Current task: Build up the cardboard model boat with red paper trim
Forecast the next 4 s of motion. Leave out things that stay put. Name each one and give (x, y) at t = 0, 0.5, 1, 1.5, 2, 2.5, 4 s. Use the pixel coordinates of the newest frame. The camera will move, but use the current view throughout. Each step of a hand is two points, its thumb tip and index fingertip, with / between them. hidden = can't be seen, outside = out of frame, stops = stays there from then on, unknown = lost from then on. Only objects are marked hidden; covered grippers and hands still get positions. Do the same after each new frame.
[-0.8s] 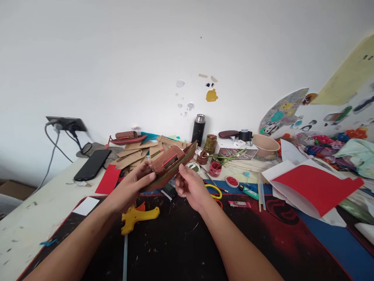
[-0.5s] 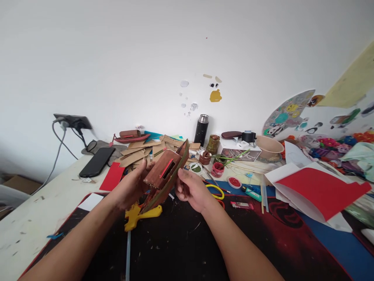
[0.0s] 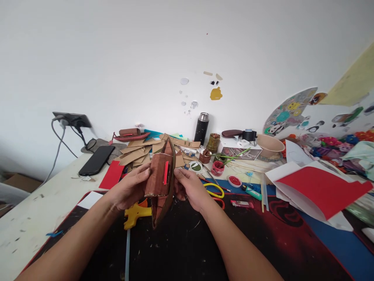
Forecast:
brown cardboard model boat with red trim: (162, 180) (150, 159) (159, 157) (165, 158) (164, 176) (160, 189) (144, 153)
left hand: (153, 170)/(166, 163) (144, 154)/(147, 146) (135, 149)/(149, 146) (128, 142)/(146, 147) (138, 164)/(152, 165) unknown
right hand: (173, 167)/(174, 181) (172, 168)/(168, 175) (175, 164)/(178, 179) (187, 156)/(188, 172) (185, 156)/(189, 172) (178, 161)/(184, 175) (176, 188)/(177, 186)

